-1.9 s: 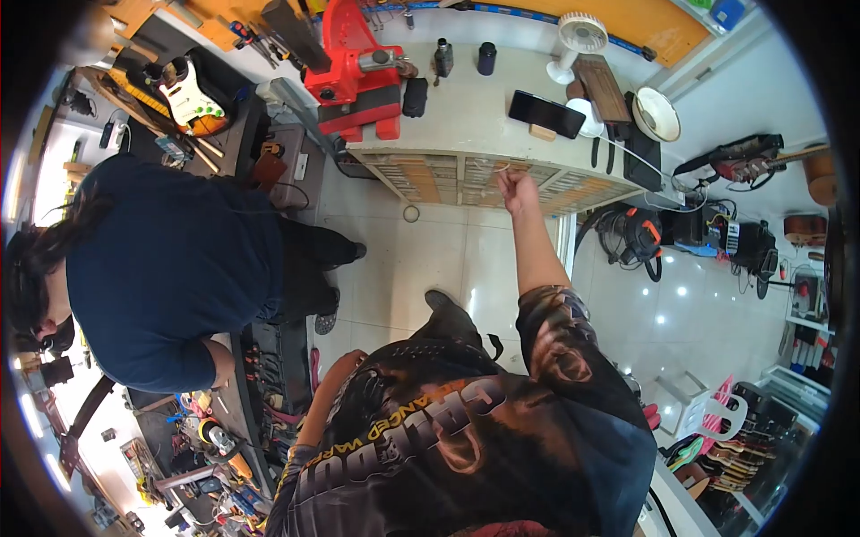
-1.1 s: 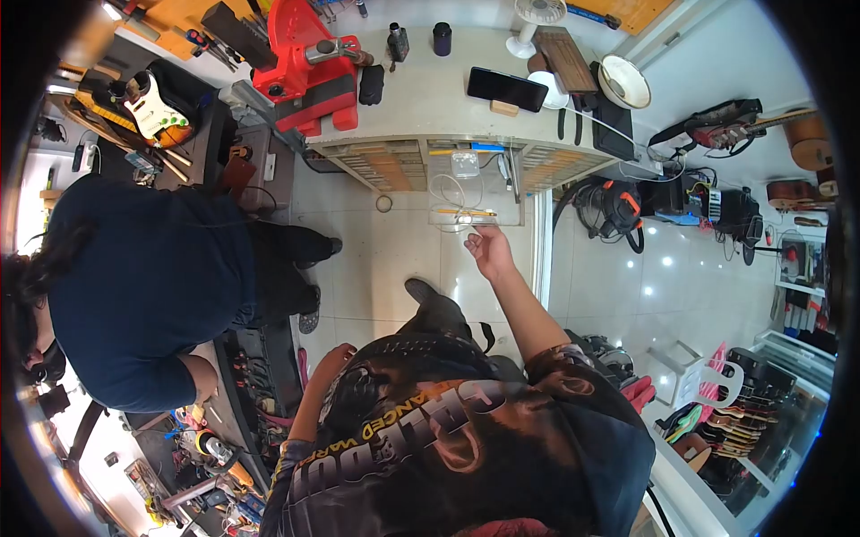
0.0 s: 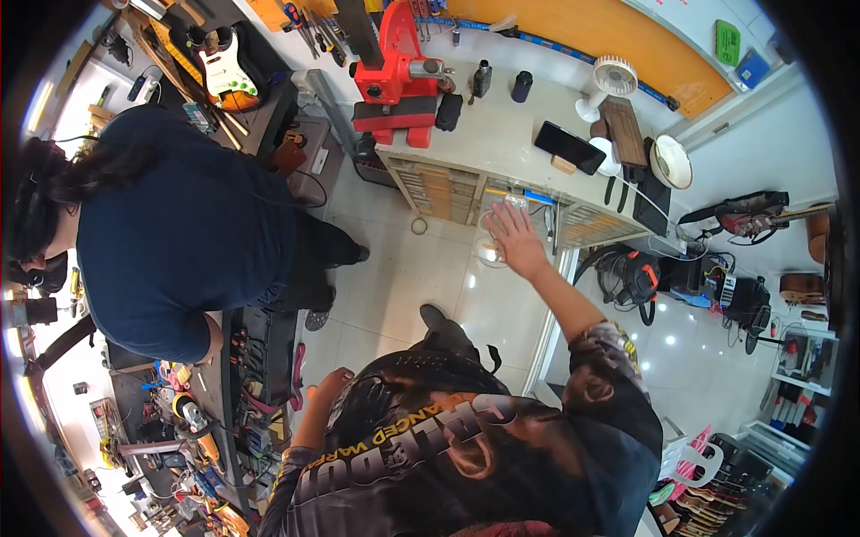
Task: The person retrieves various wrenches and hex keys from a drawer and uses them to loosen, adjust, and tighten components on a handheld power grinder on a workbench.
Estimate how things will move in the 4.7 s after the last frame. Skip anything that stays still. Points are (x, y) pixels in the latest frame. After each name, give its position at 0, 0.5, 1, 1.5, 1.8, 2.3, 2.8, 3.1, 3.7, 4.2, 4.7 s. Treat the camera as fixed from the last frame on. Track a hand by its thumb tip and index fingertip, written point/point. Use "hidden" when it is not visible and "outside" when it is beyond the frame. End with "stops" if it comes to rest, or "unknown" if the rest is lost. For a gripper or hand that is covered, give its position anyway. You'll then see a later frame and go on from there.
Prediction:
clear plastic drawer: (519, 226) (519, 226) (519, 226) (506, 227) (505, 201) hidden hidden hidden hidden hidden hidden
silver combination wrench: (550, 224) (550, 224) hidden hidden hidden hidden hidden hidden (154, 512) (164, 534) (160, 465)
left hand: (353, 378)/(352, 373) (353, 378)/(354, 373) (357, 383)/(354, 380) (364, 397)/(362, 395) (362, 395)/(360, 390) (342, 419)/(345, 420) (336, 403)/(341, 405) (350, 438)/(356, 445) (317, 445)/(316, 439) (214, 484)/(209, 472) (183, 464)/(183, 460)
right hand: (499, 241)/(489, 215) (483, 246)/(481, 216) (499, 208)/(496, 185) (487, 261)/(489, 258) (495, 217)/(493, 216) (378, 254)/(380, 252) (196, 404)/(212, 383) (220, 466)/(228, 459) (160, 460)/(154, 449) (175, 506)/(184, 504) (178, 440)/(172, 433)

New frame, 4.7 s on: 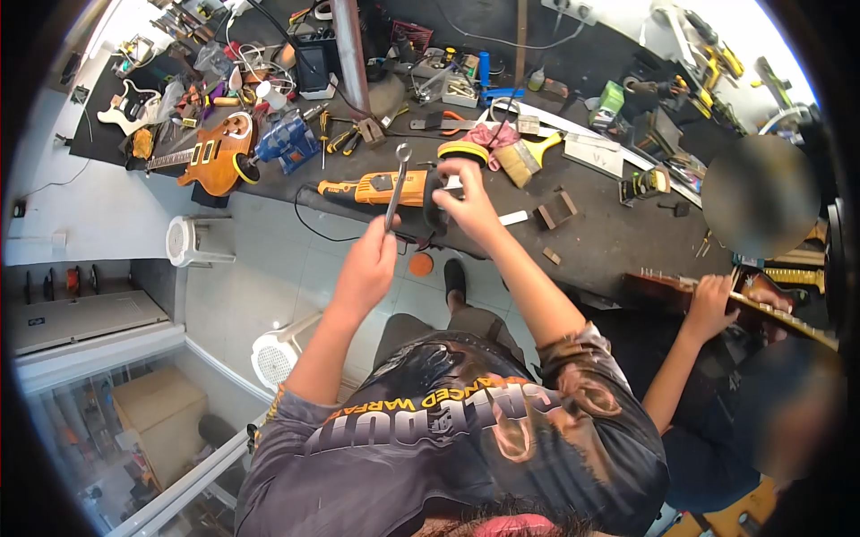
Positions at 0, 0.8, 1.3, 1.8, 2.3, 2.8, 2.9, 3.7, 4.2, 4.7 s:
silver combination wrench: (396, 192) (424, 141) (403, 145) (426, 163) (434, 156) (387, 151) (369, 185) hidden hidden (408, 197)
orange power grinder with yellow pad: (399, 188) (398, 185) (399, 188) (399, 187) (399, 186) (398, 186) (399, 184) (397, 183) (388, 173) (388, 173)
left hand: (396, 236)/(400, 225) (414, 191)/(409, 169) (403, 190)/(397, 166) (418, 192)/(417, 176) (418, 189)/(418, 170) (381, 181)/(384, 166) (361, 208)/(366, 201) (385, 140)/(388, 138) (403, 202)/(405, 194) (362, 176)/(374, 171)
right hand: (435, 197)/(442, 171) (427, 190)/(438, 150) (426, 211)/(447, 154) unknown

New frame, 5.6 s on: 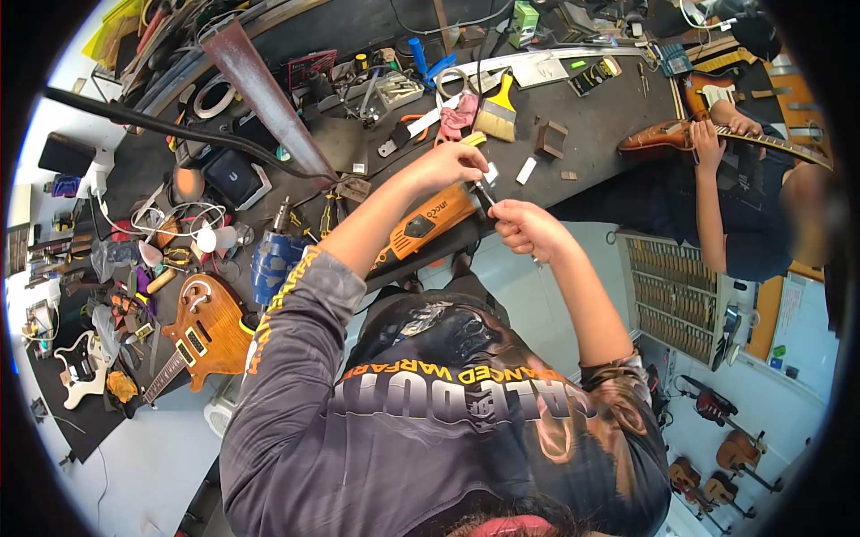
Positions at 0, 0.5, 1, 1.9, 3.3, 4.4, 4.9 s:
silver combination wrench: (503, 219) (520, 193) (511, 171) (509, 189) (504, 162) (472, 147) (522, 171)
left hand: (480, 177)/(485, 172) (478, 188)/(477, 181) (472, 186)/(466, 200) (472, 190)/(469, 185) (483, 187)/(475, 180) (493, 185)/(477, 189) (488, 177)/(488, 168)
right hand: (495, 209)/(496, 218) (509, 191)/(511, 202) (512, 176)/(515, 168) (526, 199)/(517, 188) (513, 148)/(489, 167) (480, 137)/(477, 141) (546, 180)/(535, 171)

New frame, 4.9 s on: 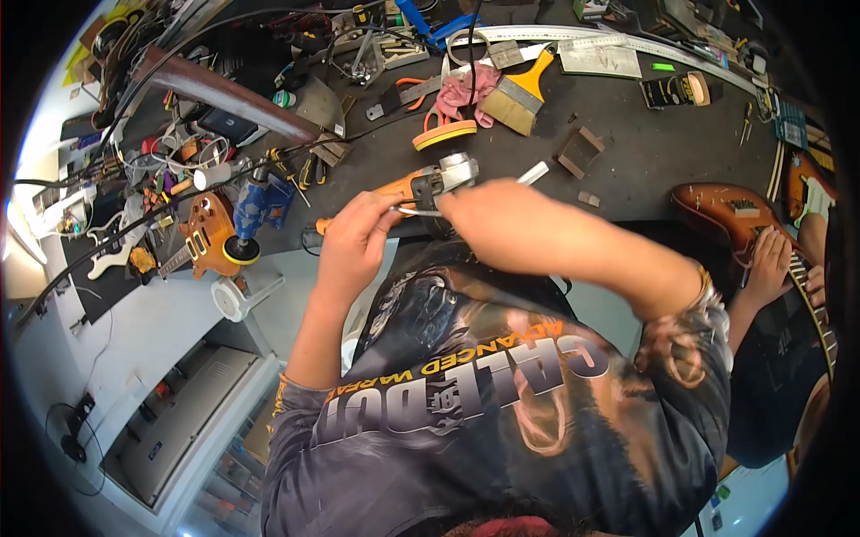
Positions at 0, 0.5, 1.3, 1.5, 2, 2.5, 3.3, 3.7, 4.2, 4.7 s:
silver combination wrench: (441, 213) (361, 211) (298, 269) (299, 270) (309, 228) (362, 213) (401, 185) (402, 181) (397, 187) (403, 178)
orange power grinder with yellow pad: (394, 197) (394, 197) (394, 197) (394, 197) (358, 208) (395, 211) stops
left hand: (391, 212)/(397, 198) (350, 161)/(360, 154) (304, 262)/(306, 273) (302, 261)/(304, 273) (320, 228)/(328, 225) (372, 207)/(384, 201) (412, 193)/(403, 188) (411, 192)/(401, 186) (411, 192)/(403, 193) (413, 193)/(409, 184)
right hand: (469, 234)/(463, 216) (372, 275)/(377, 220) (337, 186)/(340, 184) (340, 185)/(341, 181) (344, 241)/(342, 234) (437, 239)/(452, 225) (427, 237)/(440, 223) stops

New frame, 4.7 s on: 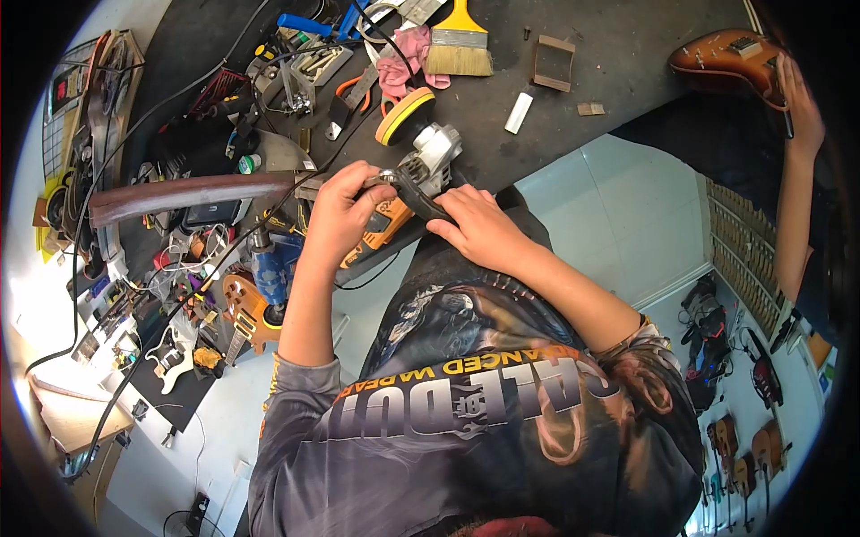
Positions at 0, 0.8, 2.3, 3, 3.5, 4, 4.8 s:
silver combination wrench: (372, 183) (377, 192) (379, 225) (336, 260) (310, 239) (350, 208) (330, 217)
orange power grinder with yellow pad: (391, 216) (396, 214) (391, 212) (372, 227) stops
left hand: (390, 193)/(382, 186) (388, 189)/(379, 192) (387, 188)/(389, 200) (341, 262)/(345, 252) (305, 268)/(311, 247) (340, 219)/(342, 205) (327, 219)/(324, 218)
right hand: (433, 229)/(437, 206) (430, 229)/(440, 209) (401, 203)/(397, 186) (385, 203)/(395, 197) (382, 204)/(404, 204) (381, 213)/(399, 221) (387, 210)/(396, 219)

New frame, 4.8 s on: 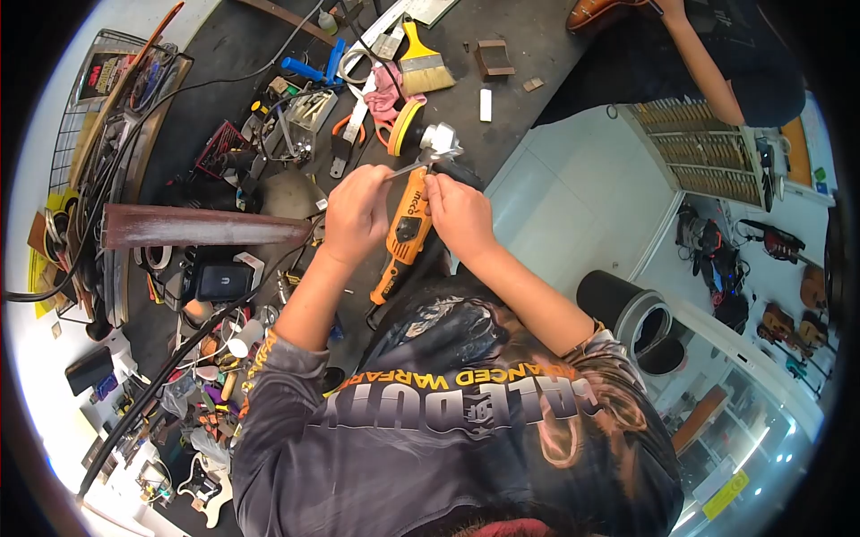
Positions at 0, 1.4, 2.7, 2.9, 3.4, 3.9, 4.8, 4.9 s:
silver combination wrench: (392, 176) (408, 164) (416, 161) (381, 155) (402, 204) (417, 220) (401, 191) (397, 193)
left hand: (387, 184)/(389, 172) (395, 176)/(393, 172) (400, 172)/(398, 173) (373, 166)/(375, 172) (392, 225)/(401, 230) (409, 238)/(415, 241) (401, 197)/(410, 201) (396, 198)/(403, 203)
right hand: (430, 179)/(435, 194) (430, 175)/(428, 195) (427, 177)/(419, 196) (425, 177)/(421, 193) (426, 176)/(438, 164) (427, 177)/(440, 162) (427, 178)/(442, 152) (426, 179)/(441, 149)

